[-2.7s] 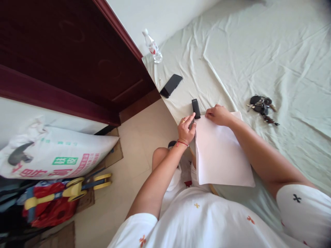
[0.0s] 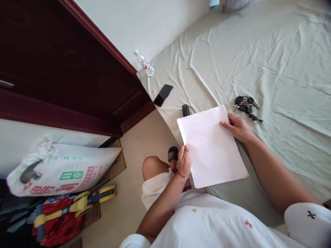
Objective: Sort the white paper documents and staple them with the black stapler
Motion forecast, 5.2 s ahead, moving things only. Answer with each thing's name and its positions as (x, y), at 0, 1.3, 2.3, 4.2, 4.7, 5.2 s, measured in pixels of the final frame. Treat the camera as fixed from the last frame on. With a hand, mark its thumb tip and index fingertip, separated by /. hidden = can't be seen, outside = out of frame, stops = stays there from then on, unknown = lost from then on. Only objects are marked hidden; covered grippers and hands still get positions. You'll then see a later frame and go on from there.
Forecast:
stack of white paper documents: (212, 147) (218, 151) (219, 153) (214, 152) (211, 152) (200, 171)
left hand: (187, 145)/(190, 147) (195, 147)/(193, 153) (197, 149)/(190, 156) (198, 149)/(191, 151) (194, 150)/(193, 158) (193, 150)/(190, 160)
right hand: (219, 123)/(218, 119) (224, 120)/(226, 126) (224, 120)/(225, 123) unknown

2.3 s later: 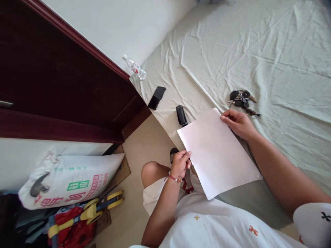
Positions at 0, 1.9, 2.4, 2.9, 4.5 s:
stack of white paper documents: (218, 154) (213, 152) (210, 153) (199, 174) (216, 152)
white printed sheets with blank backs: hidden hidden hidden (222, 149) (283, 129)
left hand: (194, 151)/(189, 158) (195, 151)/(189, 153) (192, 151)/(192, 160) (190, 152)/(188, 163) (194, 154)/(196, 153)

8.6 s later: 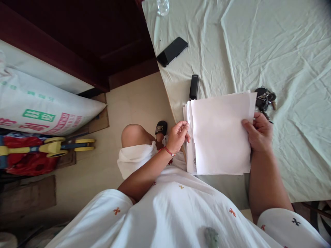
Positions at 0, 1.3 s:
stack of white paper documents: (192, 141) (212, 139)
white printed sheets with blank backs: (223, 135) (284, 168)
right hand: (242, 121)/(245, 117) (283, 122)/(273, 127)

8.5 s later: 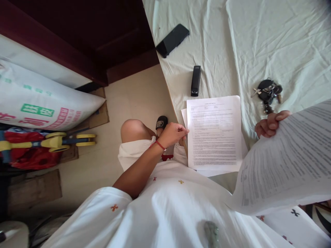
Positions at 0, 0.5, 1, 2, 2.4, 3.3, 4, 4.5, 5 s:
stack of white paper documents: (214, 135) (214, 135) (212, 135) (219, 138) (221, 137) (232, 137) (218, 140) (221, 138) (214, 116)
left hand: (190, 131)/(185, 137) (190, 133)/(187, 138) (191, 135)/(188, 140) (189, 135)/(189, 132) (195, 132)/(191, 130) (204, 145)/(191, 153) (195, 127)/(189, 130) (191, 130)/(187, 135) (180, 123)/(176, 127)

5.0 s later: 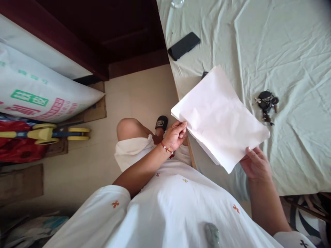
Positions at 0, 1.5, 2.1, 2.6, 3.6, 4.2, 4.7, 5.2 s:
stack of white paper documents: (220, 118) (236, 132) (247, 135) (227, 153) (243, 127) (219, 132) (217, 139) (217, 140)
left hand: (189, 123)/(184, 127) (194, 131)/(197, 125) (201, 129)/(199, 132) (207, 143)/(194, 145) (208, 130)/(206, 121) (198, 124)/(201, 124) (200, 117)/(202, 104) (203, 109)/(201, 108)

